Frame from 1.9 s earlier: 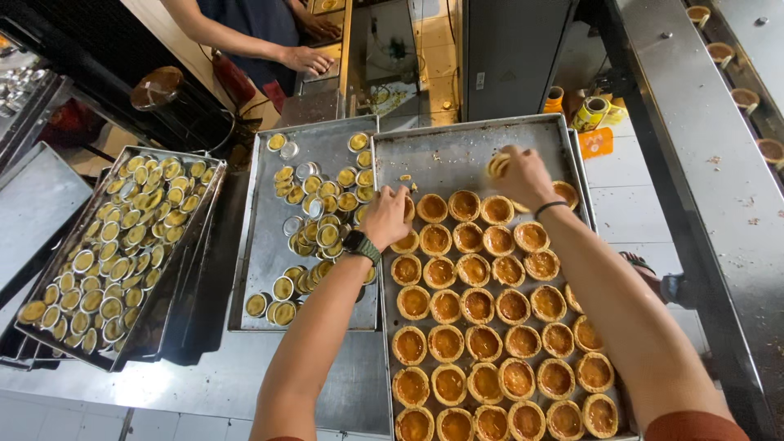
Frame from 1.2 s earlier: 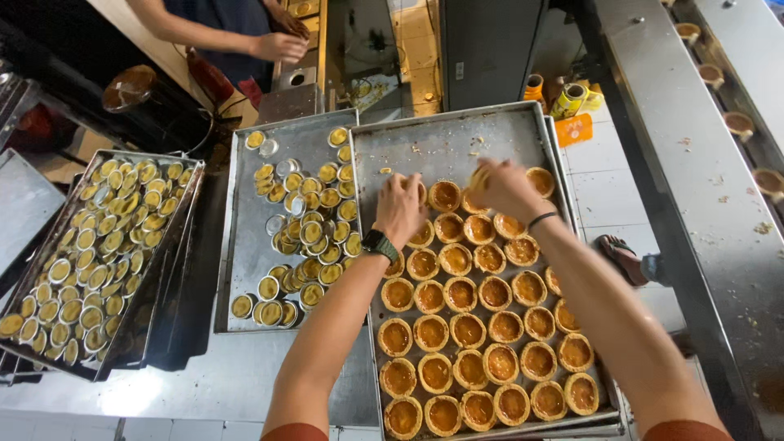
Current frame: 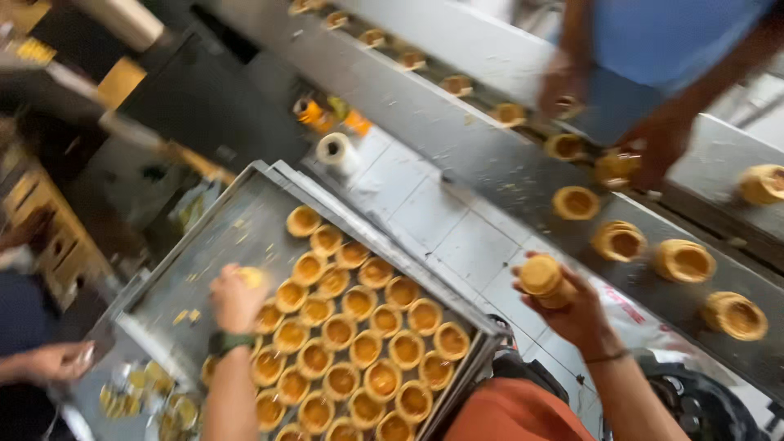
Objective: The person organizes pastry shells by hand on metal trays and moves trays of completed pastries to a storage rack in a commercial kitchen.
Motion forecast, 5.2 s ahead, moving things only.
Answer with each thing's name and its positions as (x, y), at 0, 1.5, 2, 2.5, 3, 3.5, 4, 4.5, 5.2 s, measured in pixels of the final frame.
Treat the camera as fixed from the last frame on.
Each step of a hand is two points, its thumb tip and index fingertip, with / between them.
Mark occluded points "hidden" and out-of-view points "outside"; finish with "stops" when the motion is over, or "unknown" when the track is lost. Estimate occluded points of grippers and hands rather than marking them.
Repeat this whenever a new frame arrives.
stack of tart shells: (303, 222) (303, 222) (303, 225) (316, 262) (323, 238) (300, 269) (309, 278) (329, 283) (310, 292)
stack of tart shells: hidden hidden (228, 363) (222, 362) (250, 333) (280, 298) (236, 356) (257, 385) (278, 354)
left hand: (265, 283)/(235, 267) (288, 376)/(262, 370) (238, 366)/(212, 351) (230, 369)/(213, 355) (260, 342)/(240, 326) (287, 309)/(274, 297) (244, 360)/(223, 345) (265, 394)/(244, 377) (289, 365)/(263, 356)

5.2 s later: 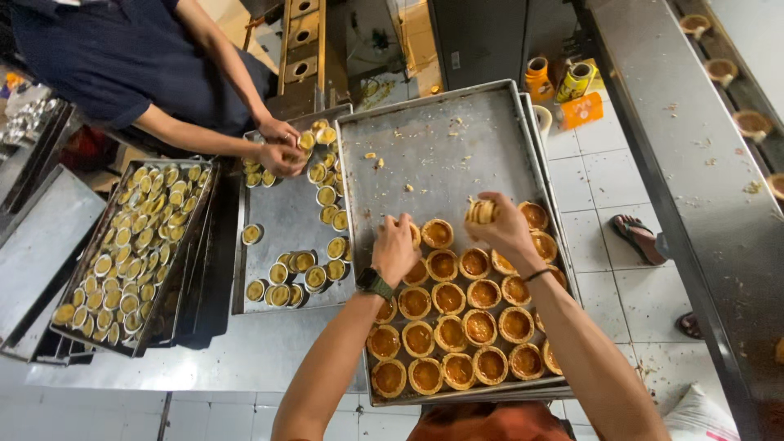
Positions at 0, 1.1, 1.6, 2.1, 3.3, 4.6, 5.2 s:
stack of tart shells: (481, 212) outside outside hidden hidden hidden hidden
stack of tart shells: (412, 235) (741, 289) (777, 299) (763, 289) stops
stack of tart shells: hidden hidden hidden (530, 224) (516, 248) (436, 231) (462, 238)
stack of tart shells: hidden hidden hidden hidden (391, 266) (411, 305) (431, 298)
left hand: (415, 250)/(405, 227) (757, 312)/(764, 278) (779, 325)/outside (443, 252)/(431, 230) (401, 274)/(393, 252) (414, 313)/(411, 287) (437, 314)/(431, 279)
right hand: (465, 230)/(477, 198) outside outside (699, 372)/(690, 349) (514, 264)/(517, 232) (436, 255)/(438, 223) (455, 256)/(465, 215)

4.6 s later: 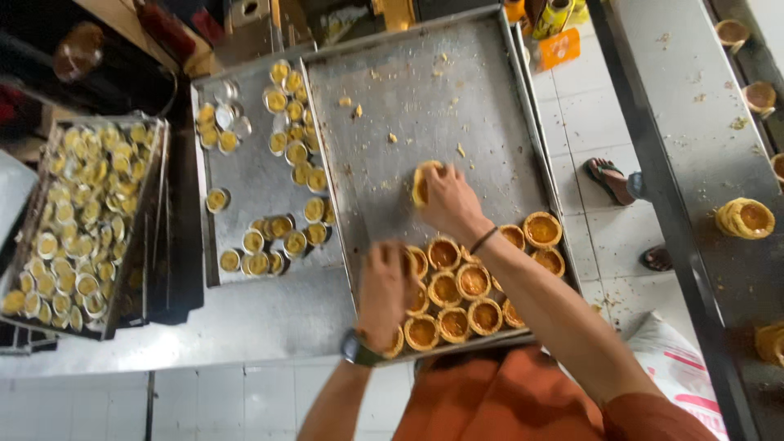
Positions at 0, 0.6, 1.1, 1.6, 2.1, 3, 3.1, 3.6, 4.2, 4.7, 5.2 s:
stack of tart shells: (425, 184) (453, 189) (471, 187) (490, 196) (754, 292) (739, 223) (739, 223) (739, 223) hidden hidden hidden
stack of tart shells: (404, 263) (424, 255) (442, 239) (442, 242) (606, 203) hidden hidden hidden hidden hidden hidden
stack of tart shells: hidden hidden hidden hidden hidden (534, 234) (534, 234) (515, 235) (537, 267) (543, 257) (508, 279)
single tart shell: hidden hidden hidden hidden hidden (484, 214) (472, 217) (466, 207) (458, 238) (447, 234) (460, 232)
left hand: (408, 272)/(402, 245) (431, 270)/(423, 235) (451, 264)/(449, 234) (463, 255)/(446, 225) (619, 224)/(615, 184) (503, 230)/(507, 199) (477, 241)/(482, 213) (471, 220)/(471, 199) (450, 248)/(464, 223) (451, 255)/(452, 218) (469, 255)/(467, 217)
right hand: (426, 209)/(427, 174) (446, 209)/(456, 164) (469, 206)/(485, 169) (493, 217)/(493, 183) (719, 294)/(761, 269) (551, 285)/(556, 260) (532, 271)/(530, 237) (510, 242)/(512, 215) (538, 290)/(531, 252) (533, 277)/(539, 238) (508, 304)/(503, 262)

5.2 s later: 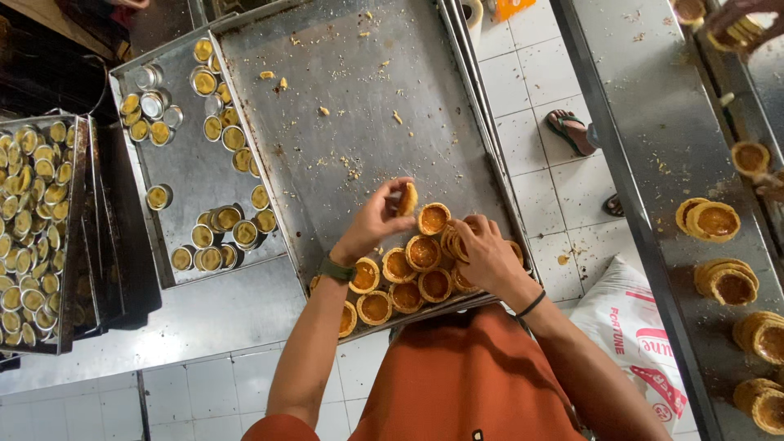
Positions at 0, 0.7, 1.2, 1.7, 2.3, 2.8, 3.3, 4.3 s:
stack of tart shells: (456, 241) (425, 217) (535, 222) (685, 149) (678, 157) stops
single tart shell: (405, 198) (371, 196) (354, 182) stops
stack of tart shells: hidden hidden (435, 248) (435, 248) (431, 236) (414, 250) (427, 256) (432, 262)
stack of tart shells: hidden hidden (367, 274) (378, 267) (334, 281) (333, 311) (343, 299) (385, 298)
left hand: (411, 222)/(409, 182) (384, 219)/(367, 168) (378, 279)/(370, 237) (392, 281)/(381, 249) (345, 300)/(331, 266) (346, 322)/(336, 291) (355, 315)/(341, 285) (399, 304)/(375, 279)
right hand: (461, 266)/(454, 224) (428, 241)/(427, 195) (551, 213)/(524, 193) (654, 160)/(701, 126) (424, 261)/(424, 221) (415, 277)/(406, 235) (425, 276)/(417, 239) (433, 279)/(419, 250)

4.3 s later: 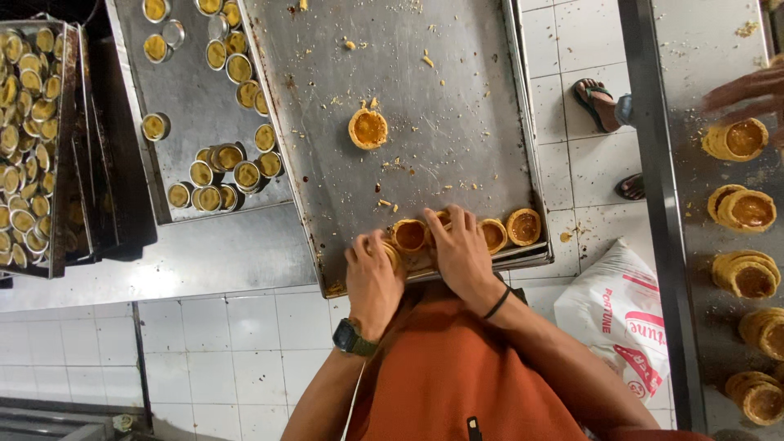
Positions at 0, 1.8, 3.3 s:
single tart shell: (368, 129) (368, 129) (297, 213)
stack of tart shells: (441, 225) outside hidden
stack of tart shells: (388, 257) (644, 186) hidden
left hand: (401, 264)/(380, 236) (644, 194)/(652, 170) (313, 223)/(289, 194)
right hand: (439, 243)/(428, 211) outside (464, 240)/(460, 224)

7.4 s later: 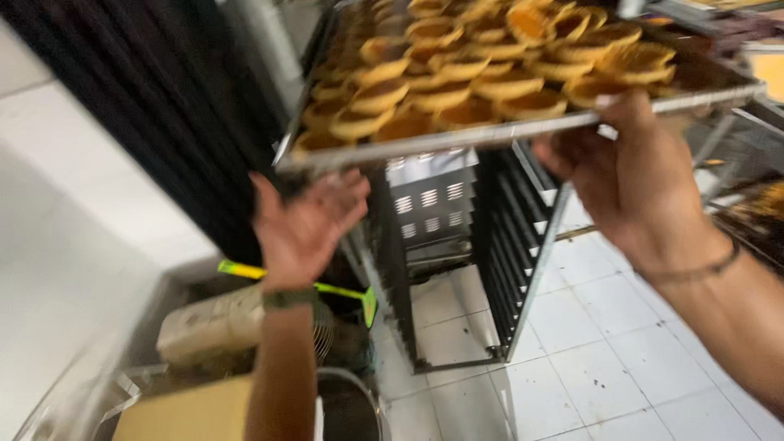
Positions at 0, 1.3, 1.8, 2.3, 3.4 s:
metal tray piled with tarts: (490, 67) (713, 246) outside outside hidden
right hand: (602, 102)/(587, 83) outside outside unknown

